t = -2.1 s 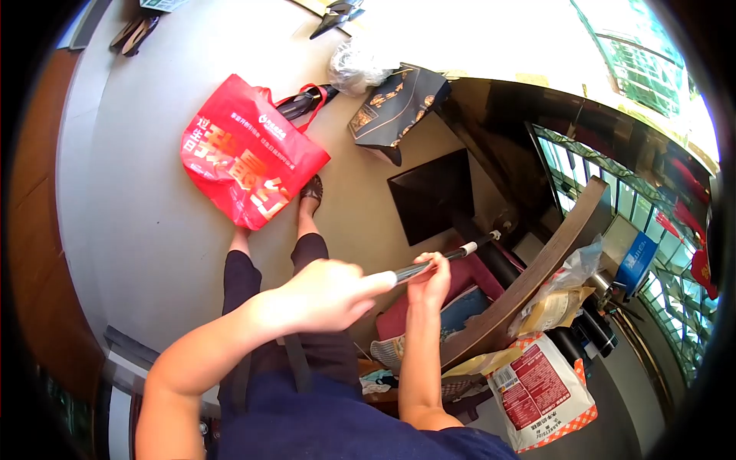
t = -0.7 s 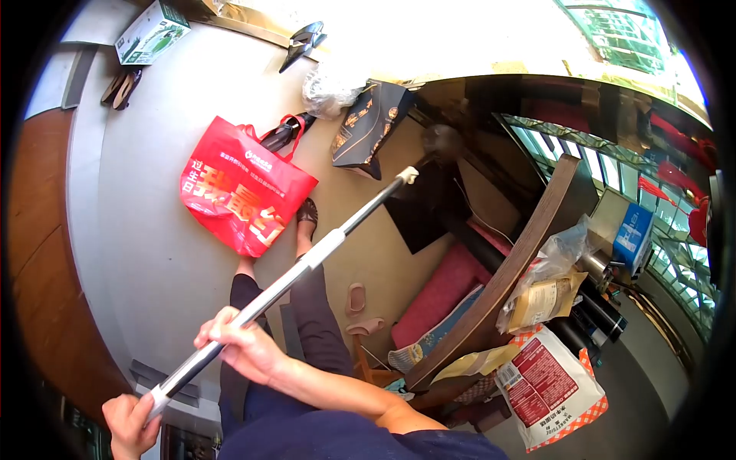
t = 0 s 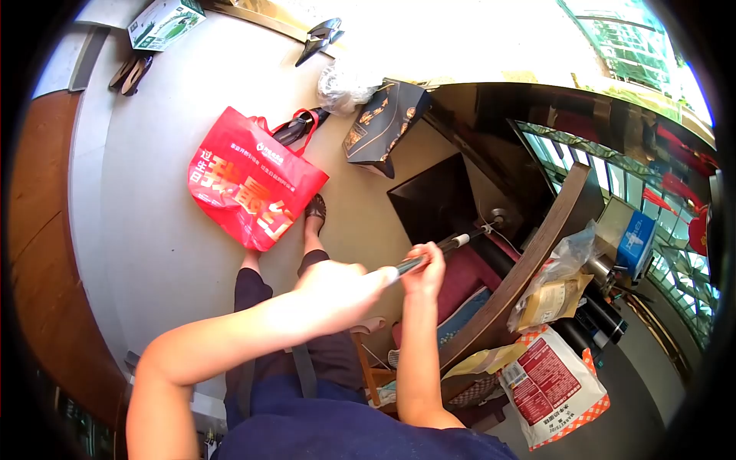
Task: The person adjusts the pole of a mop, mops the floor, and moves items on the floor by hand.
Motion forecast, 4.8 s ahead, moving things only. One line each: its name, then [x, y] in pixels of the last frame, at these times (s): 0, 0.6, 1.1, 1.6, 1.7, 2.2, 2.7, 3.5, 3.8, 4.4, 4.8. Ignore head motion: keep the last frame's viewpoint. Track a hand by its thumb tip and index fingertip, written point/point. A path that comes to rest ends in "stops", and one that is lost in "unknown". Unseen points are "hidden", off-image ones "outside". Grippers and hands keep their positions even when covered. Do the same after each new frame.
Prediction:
spin mop with metal pole: [437, 251] [429, 228] [321, 334] [269, 450] [313, 439] [473, 255] [556, 295] [486, 286] [467, 252] [464, 401] outside
left hand: [367, 303]/[381, 281] [359, 285]/[364, 258] [210, 451]/[206, 439] outside outside [451, 283]/[453, 274] unknown
right hand: [428, 246]/[424, 253] [422, 216]/[416, 220] [294, 309]/[285, 309] [235, 414]/[236, 410] [287, 389]/[288, 384] [473, 227]/[473, 232] [493, 192]/[499, 221] [477, 233]/[474, 241] [470, 213]/[471, 218] [435, 235]/[434, 247] [454, 317]/[445, 327]

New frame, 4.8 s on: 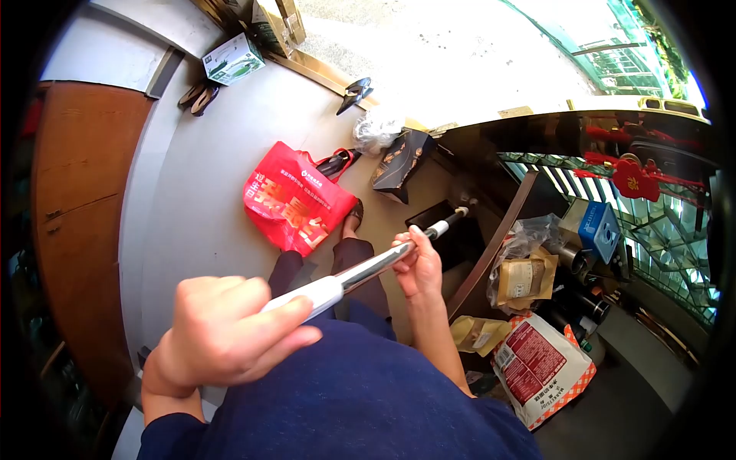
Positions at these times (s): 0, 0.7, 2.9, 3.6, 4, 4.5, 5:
spin mop with metal pole: [397, 252] [393, 211] [492, 188] [239, 282] [325, 181] [305, 192] [244, 244]
black and gold gift bag: [401, 162] [401, 162] [401, 162] [401, 162] [401, 162] [386, 167] [352, 190]
left hand: [315, 333]/[309, 304] [346, 268]/[347, 242] [526, 235]/[499, 231] [93, 390]/[116, 358] [65, 158]/[84, 168] [92, 111]/[84, 134] [87, 253]/[97, 265]
right hand: [417, 228]/[413, 235] [404, 193]/[406, 197] [456, 176]/[450, 182] [305, 246]/[297, 260] [423, 172]/[433, 169] [380, 170]/[382, 176] [308, 219]/[308, 220]

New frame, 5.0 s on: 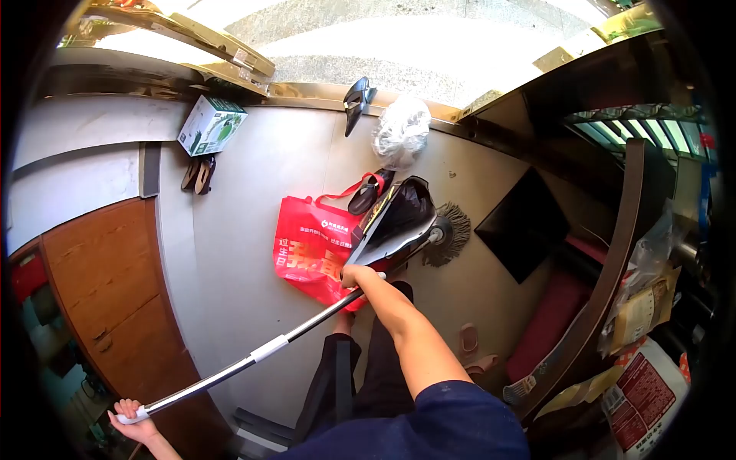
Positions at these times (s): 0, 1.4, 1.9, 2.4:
spin mop with metal pole: [270, 348] [329, 346] [346, 323] [355, 314]
black and gold gift bag: [394, 227] [395, 210] [516, 203] [586, 208]
left hand: [109, 407]/[122, 415] [200, 422]/[203, 424] [179, 415]/[183, 416] [170, 400]/[175, 401]
right hand: [348, 286]/[349, 284] [411, 241]/[418, 246] [549, 216]/[548, 217] [544, 223]/[549, 226]

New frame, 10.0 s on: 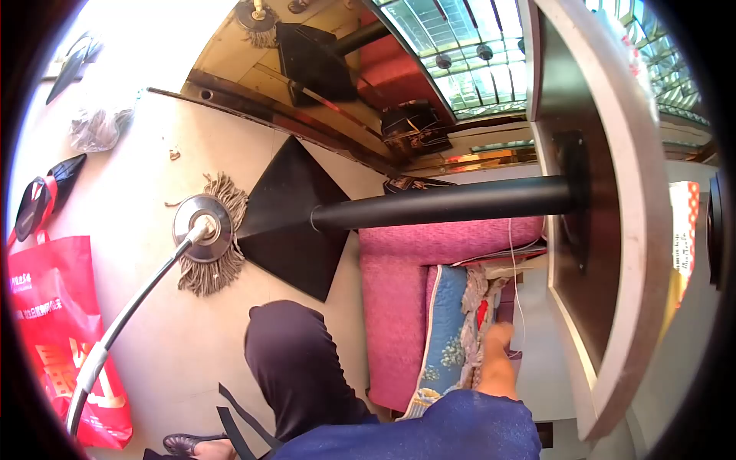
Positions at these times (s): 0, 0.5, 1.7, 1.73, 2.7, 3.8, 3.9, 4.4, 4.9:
spin mop with metal pole: [127, 310] [151, 406] hidden hidden [515, 177] hidden hidden hidden hidden
white cable: [513, 270] [433, 157] stops
right hand: [476, 335]/[482, 333] [272, 409]/[267, 400] [275, 395]/[286, 420] [295, 352]/[308, 378] [397, 178]/[407, 181] unknown

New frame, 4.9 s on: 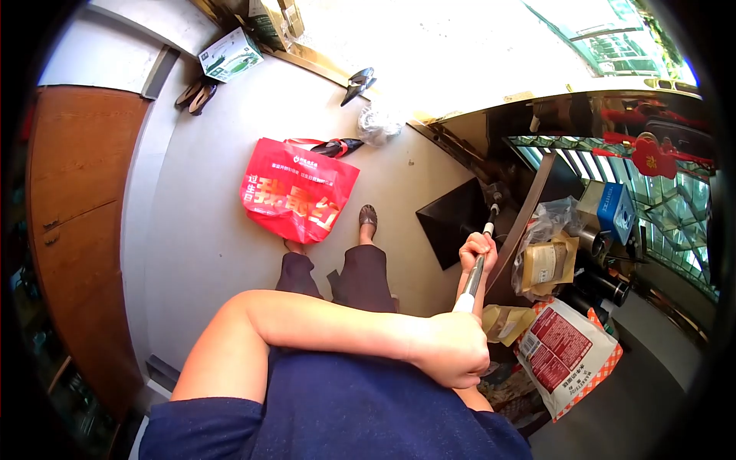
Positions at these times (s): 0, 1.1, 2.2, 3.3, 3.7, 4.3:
spin mop with metal pole: [478, 264] [307, 383] [179, 256] [267, 166] [277, 157] [275, 211]
white plastic bag: [381, 124] [381, 124] [381, 124] [457, 169] [483, 187] hidden
left hand: [473, 378]/[457, 364] outside unknown
right hand: [487, 234]/[487, 246] [348, 287]/[342, 294] [240, 200]/[236, 228] unknown

